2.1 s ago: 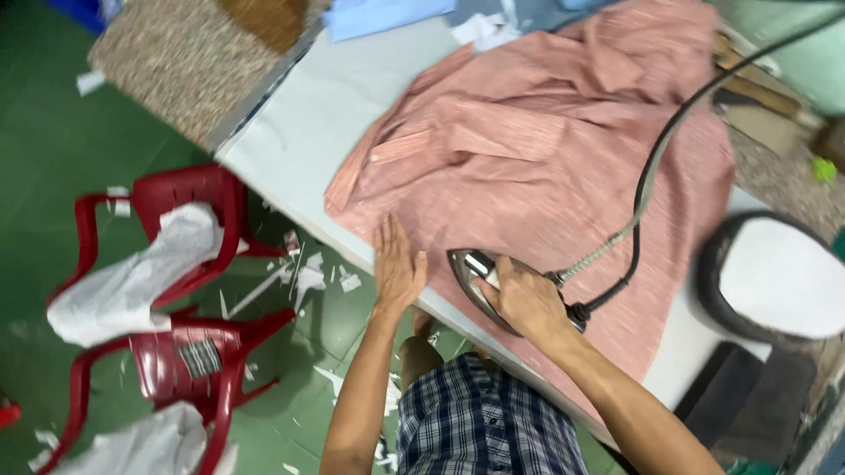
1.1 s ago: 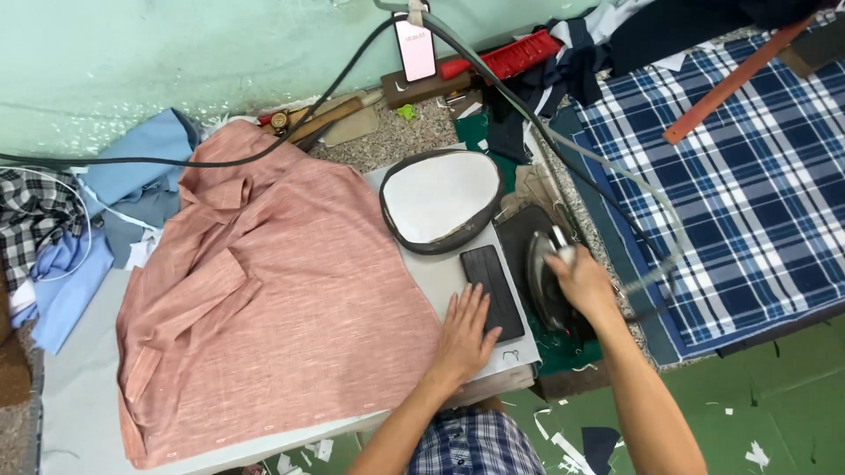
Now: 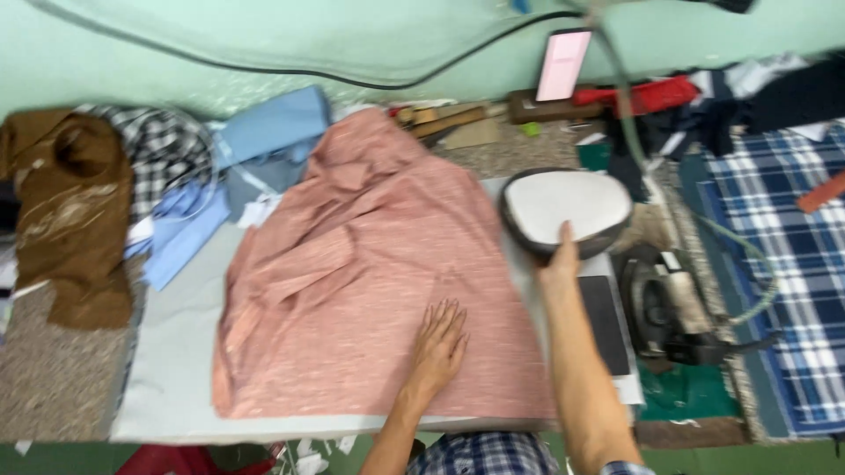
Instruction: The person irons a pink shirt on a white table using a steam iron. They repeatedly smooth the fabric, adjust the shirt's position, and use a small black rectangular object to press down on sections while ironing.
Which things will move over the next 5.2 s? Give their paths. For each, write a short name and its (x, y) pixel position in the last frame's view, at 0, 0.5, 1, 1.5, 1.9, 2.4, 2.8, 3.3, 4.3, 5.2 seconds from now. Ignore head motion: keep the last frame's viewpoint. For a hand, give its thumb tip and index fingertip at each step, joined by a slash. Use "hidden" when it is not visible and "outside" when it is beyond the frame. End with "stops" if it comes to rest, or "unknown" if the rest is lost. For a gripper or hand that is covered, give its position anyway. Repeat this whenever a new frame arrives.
pink shirt: (372, 277) (378, 268) (370, 257) (383, 275) (385, 238) (360, 243) (391, 271) (373, 279) (379, 283) (374, 270)
white oval pressing pad with dark rim: (565, 211) (413, 378) (185, 449) (154, 446) (154, 446) (154, 446) (154, 446) hidden hidden hidden
left hand: (462, 335)/(463, 313) (234, 370)/(210, 365) (206, 289)/(221, 277) (244, 378)/(256, 362) (196, 275)/(196, 277) (182, 315)/(192, 300) (231, 362)/(242, 354) (262, 401)/(263, 395) (273, 366)/(288, 341) (362, 377)/(358, 342)
right hand: (567, 223)/(562, 222) (465, 411)/(501, 394) (278, 414)/(308, 382) (383, 376)/(384, 369) (398, 285)/(399, 301) (415, 334)/(418, 349) (434, 396)/(432, 406) (349, 383)/(368, 382) (308, 356)/(318, 331) (569, 325)/(603, 310)

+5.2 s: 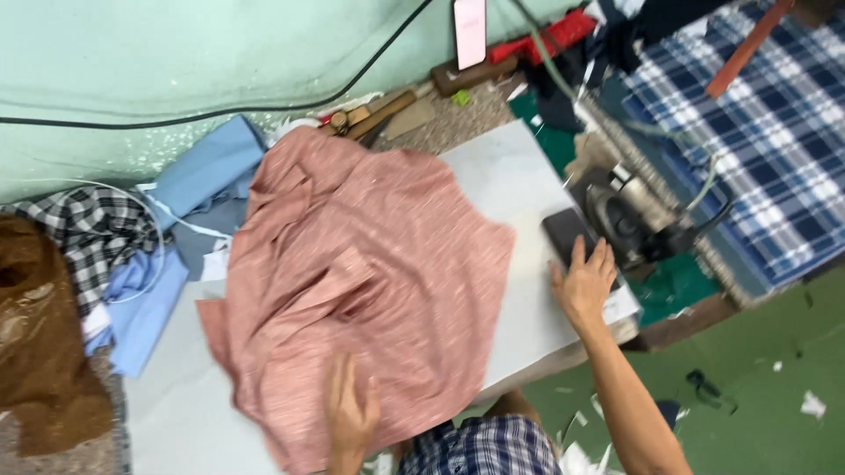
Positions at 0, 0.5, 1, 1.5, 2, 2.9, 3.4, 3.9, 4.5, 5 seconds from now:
steam iron: (630, 222) (630, 222) (628, 220) (392, 357) (326, 433) (308, 372) (318, 369) (320, 368) (426, 358) (574, 281)
black rectangular block: (577, 245) (524, 335) outside outside outside outside outside outside outside (445, 331)
left hand: (378, 382)/(363, 349) (517, 337)/(528, 309) outside/(398, 468) outside outside outside outside outside outside (459, 355)/(435, 313)
right hand: (552, 265)/(577, 240) (629, 257)/(650, 226) (615, 197)/(626, 197) (359, 360)/(380, 328) (284, 449)/(310, 418) (293, 390)/(294, 374) (288, 389)/(296, 358) (290, 382)/(301, 349) (405, 357)/(423, 332) (564, 252)/(589, 249)

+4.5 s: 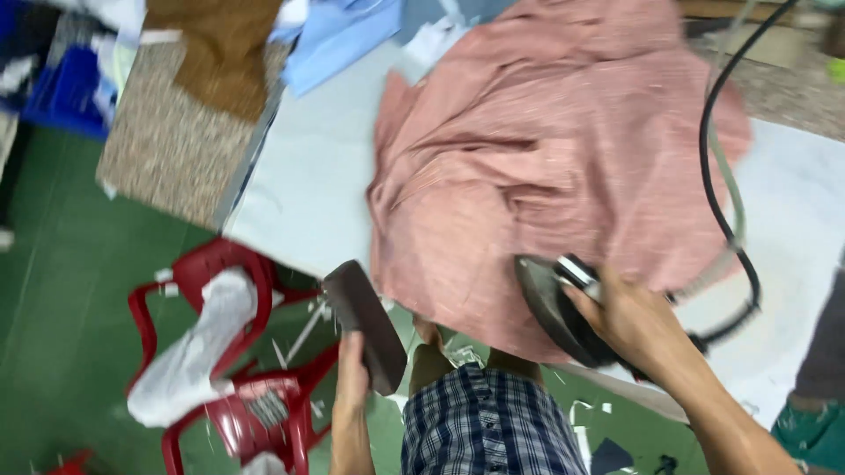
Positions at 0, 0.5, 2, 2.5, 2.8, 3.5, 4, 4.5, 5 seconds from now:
pink shirt: (554, 165) (554, 165) (554, 165) (561, 169) (596, 157) (540, 184) stops
steam iron: (574, 306) (762, 361) (765, 343) stops
white oval pressing pad with dark rim: hidden hidden hidden (417, 276) (435, 261) (447, 287) hidden hidden hidden
black rectangular block: (366, 326) (610, 299) (314, 188) stops
left hand: (356, 332)/(368, 309) (607, 331)/(625, 279) (362, 220)/(348, 189) (409, 192)/(427, 177) (437, 140)/(469, 109) (351, 203)/(351, 196) (374, 261)/(367, 230) (465, 266)/(440, 224) (584, 342)/(570, 289)
right hand: (568, 294)/(599, 285) (797, 335)/(816, 352) (442, 335)/(442, 337) (451, 296)/(452, 290) (451, 297)/(464, 289) (542, 287)/(544, 277) (516, 334)/(540, 309) (722, 356)/(771, 341) (790, 321)/(805, 313)

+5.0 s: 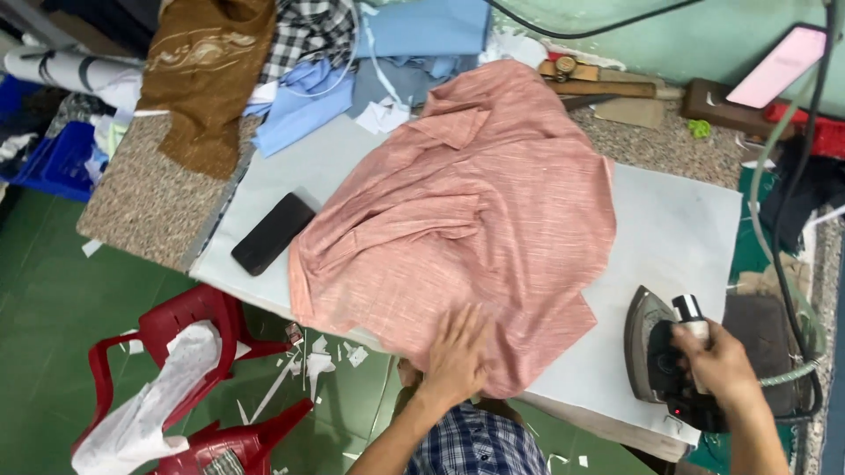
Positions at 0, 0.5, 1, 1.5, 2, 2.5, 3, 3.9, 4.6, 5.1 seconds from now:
pink shirt: (469, 231) (469, 231) (469, 231) (469, 231) (469, 231) (469, 231) (469, 231) (469, 231) (399, 245) (416, 238)
steam iron: (669, 356) (428, 295) (379, 283) (419, 293) (402, 331) (511, 353) (671, 331) (661, 327) stops
left hand: (501, 358)/(489, 312) (399, 321)/(358, 295) (409, 328)/(366, 301) (403, 334)/(361, 305) (330, 375)/(295, 350) (456, 315)/(425, 275) (465, 311)/(438, 270) (297, 241)/(268, 216) (226, 245)/(209, 231) (381, 261)/(386, 231)
right hand: (680, 334)/(696, 327) (402, 284)/(427, 273) (362, 284)/(379, 263) (396, 283)/(422, 271) (379, 346)/(399, 326) (498, 334)/(517, 330) (677, 309)/(697, 312) (412, 361)/(462, 347) (394, 390)/(393, 384) (440, 323)/(462, 301)

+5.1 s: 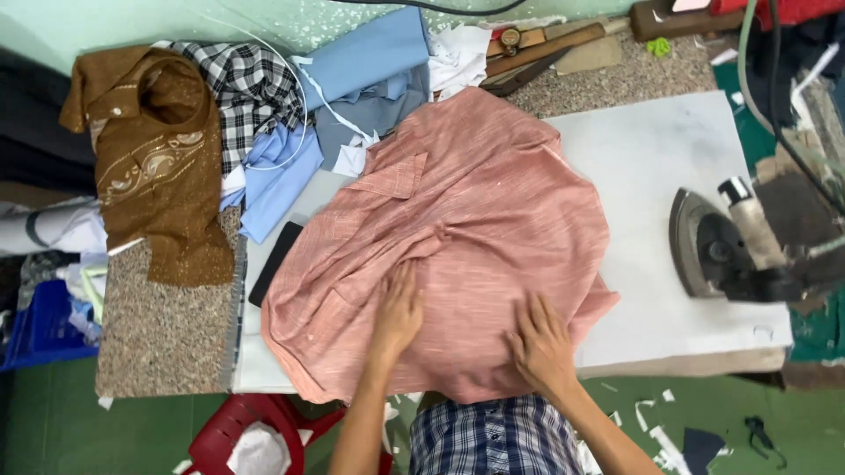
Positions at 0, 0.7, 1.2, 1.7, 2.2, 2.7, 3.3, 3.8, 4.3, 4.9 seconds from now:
pink shirt: (442, 257) (440, 250) (440, 250) (440, 250) (440, 250) (440, 250) (440, 250) (463, 248) (566, 260) (606, 248)
steam iron: (720, 247) (718, 251) (452, 327) (466, 317) (579, 322) outside (834, 232) stops
white oval pressing pad with dark rim: hidden hidden hidden hidden hidden hidden hidden hidden (431, 313) (455, 307)
left hand: (423, 295)/(414, 263) (543, 357)/(511, 319) (450, 374)/(407, 354) (451, 363)/(404, 337) (498, 315)/(464, 285) (557, 300)/(517, 268) (511, 318)/(510, 304) (300, 331)/(285, 333) (570, 342)/(576, 316) (420, 317)/(409, 315)
right hand: (504, 331)/(516, 300) (707, 243)/(721, 232) (416, 328)/(438, 302) (439, 320)/(454, 302) (545, 308)/(560, 299) outside (568, 320)/(578, 288) (464, 342)/(464, 319) (671, 183)/(676, 218) (716, 245)/(715, 250)

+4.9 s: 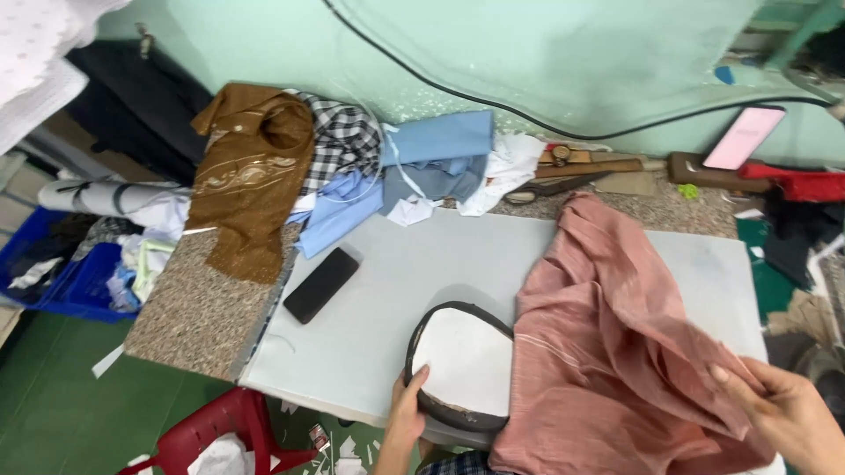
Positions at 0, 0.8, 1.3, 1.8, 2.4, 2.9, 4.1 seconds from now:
pink shirt: (614, 356) (581, 361) (609, 432) (579, 176) (549, 263) (543, 294) (540, 295)
white oval pressing pad with dark rim: (462, 367) (228, 333) stops
left hand: (428, 367)/(416, 364) (455, 377)/(457, 332) (431, 384)/(450, 365) (270, 139)/(270, 140) (365, 311)/(381, 291) (358, 376)/(387, 344) (445, 303)/(435, 276)
right hand: (714, 376)/(714, 382) (553, 406)/(536, 388) outside/(840, 389) outside (711, 357)/(710, 344) (709, 457)/(703, 433) (596, 332)/(602, 319)

